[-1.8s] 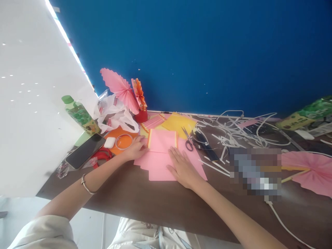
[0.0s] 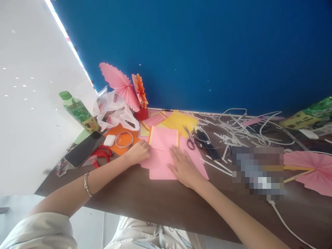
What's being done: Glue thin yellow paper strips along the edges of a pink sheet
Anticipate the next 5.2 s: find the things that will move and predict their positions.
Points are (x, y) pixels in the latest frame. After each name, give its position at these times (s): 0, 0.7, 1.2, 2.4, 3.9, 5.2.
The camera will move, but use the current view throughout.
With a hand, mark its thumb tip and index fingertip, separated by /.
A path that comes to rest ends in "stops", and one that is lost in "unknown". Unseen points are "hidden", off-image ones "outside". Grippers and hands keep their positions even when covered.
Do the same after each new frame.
left hand: (146, 149)/(145, 151) (146, 149)/(148, 150) (147, 148)/(150, 147) (148, 149)/(151, 150) (145, 151)/(148, 151) (160, 163)/(154, 148)
right hand: (168, 164)/(169, 148) (168, 163)/(169, 148) (168, 164)/(169, 147) (171, 164)/(169, 148) (171, 164)/(170, 147) (175, 162)/(174, 152)

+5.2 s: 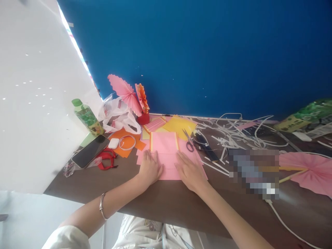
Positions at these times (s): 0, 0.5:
left hand: (161, 164)/(156, 150) (152, 156)/(153, 159)
right hand: (176, 163)/(175, 154) (179, 155)/(174, 157)

